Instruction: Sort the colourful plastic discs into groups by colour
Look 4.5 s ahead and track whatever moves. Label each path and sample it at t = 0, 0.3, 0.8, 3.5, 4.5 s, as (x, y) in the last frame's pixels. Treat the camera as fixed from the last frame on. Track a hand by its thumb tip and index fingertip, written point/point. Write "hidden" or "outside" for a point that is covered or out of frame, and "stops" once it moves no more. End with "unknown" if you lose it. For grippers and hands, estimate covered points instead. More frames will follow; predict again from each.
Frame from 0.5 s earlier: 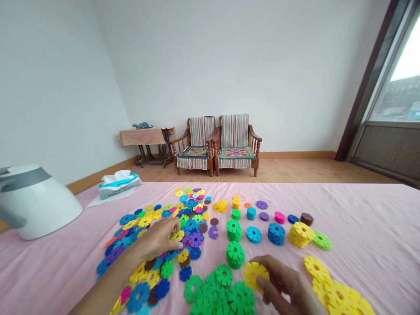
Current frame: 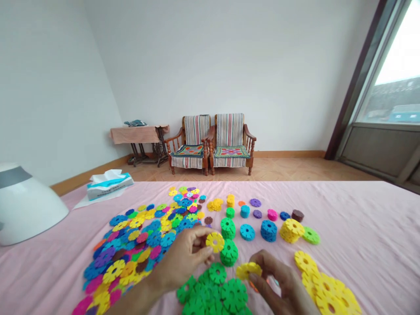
large yellow plastic disc: (248, 270) (250, 272) (322, 277) hidden hidden
large yellow plastic disc: (215, 242) (252, 266) (322, 274) hidden hidden
large yellow plastic disc: hidden hidden hidden (190, 213) (317, 273)
left hand: (214, 251)/(219, 245) (236, 272)/(236, 250) (200, 223)/(201, 216) (189, 217)/(188, 219) (257, 312)/(255, 313)
right hand: (249, 270)/(249, 279) (253, 268)/(250, 271) (335, 280)/(309, 266) unknown

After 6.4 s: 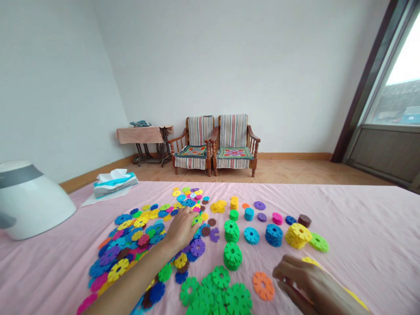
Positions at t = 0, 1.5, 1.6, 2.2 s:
lime green plastic disc: hidden (178, 219) (177, 217) (279, 259)
left hand: (198, 223)/(201, 219) (179, 224)/(178, 217) (179, 223)/(177, 218) (285, 270)/(274, 259)

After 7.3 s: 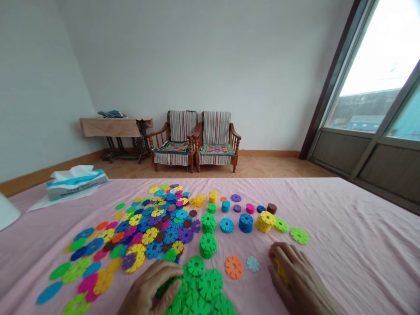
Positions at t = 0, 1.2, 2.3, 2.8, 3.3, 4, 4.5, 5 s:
bunch of yellow plastic discs: hidden hidden (141, 238) (154, 213) (157, 213) (156, 214) (139, 211) (133, 218)
left hand: (179, 286)/(184, 277) (155, 265)/(167, 263) (147, 242)/(153, 233) (158, 214)/(158, 211) (161, 211)/(158, 211) (158, 217)/(156, 214) (146, 213)/(144, 209) (132, 225)/(134, 217)
right hand: (271, 264)/(269, 261) (259, 246)/(257, 239) (258, 251)/(257, 245) (260, 252)/(258, 247) (260, 253)/(257, 249) (258, 254)/(255, 254) stops

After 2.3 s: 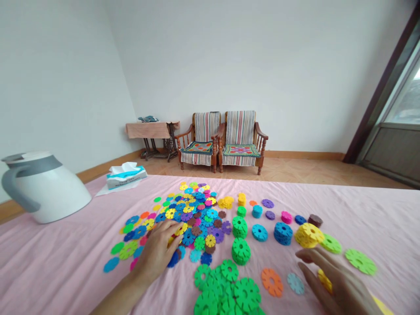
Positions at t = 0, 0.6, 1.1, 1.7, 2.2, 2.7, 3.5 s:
bunch of yellow plastic discs: (177, 230) (186, 208) (188, 208) (188, 209) (174, 204) (169, 210) (270, 259)
left hand: (182, 234)/(186, 227) (190, 209)/(190, 207) (192, 206)/(189, 206) (190, 212)/(188, 209) (179, 207)/(178, 203) (168, 217)/(170, 209) (278, 278)/(268, 260)
right hand: (304, 268)/(300, 260) (306, 269)/(302, 262) (305, 270)/(301, 265) (302, 271)/(298, 270) (305, 271)/(302, 270) (303, 271)/(299, 270) (298, 276)/(289, 264)

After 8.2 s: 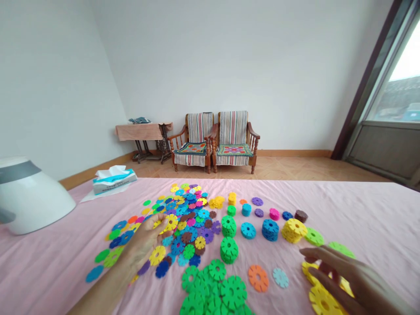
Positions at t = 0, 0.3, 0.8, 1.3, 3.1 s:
bunch of yellow plastic discs: (169, 223) (170, 224) (190, 224) (267, 270) hidden
left hand: (174, 221)/(168, 220) (175, 223)/(176, 219) (193, 219)/(189, 215) (260, 234)/(268, 245) (181, 236)/(181, 216)
right hand: (316, 273)/(305, 258) (316, 261)/(307, 254) (304, 267)/(293, 260) (274, 278)/(263, 253) (341, 267)/(334, 261)

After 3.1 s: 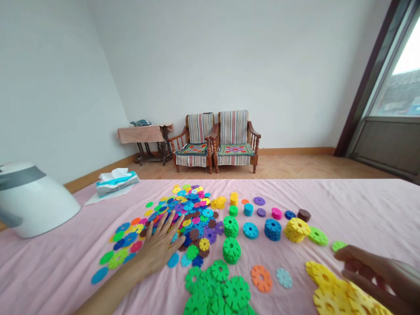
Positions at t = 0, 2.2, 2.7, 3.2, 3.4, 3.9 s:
bunch of yellow plastic discs: hidden (169, 230) (175, 222) (181, 223) (218, 240) (275, 268)
left hand: (184, 237)/(183, 217) (173, 231)/(171, 225) (177, 227)/(179, 219) (191, 223)/(183, 222) (231, 229)/(224, 231) (291, 265)/(279, 258)

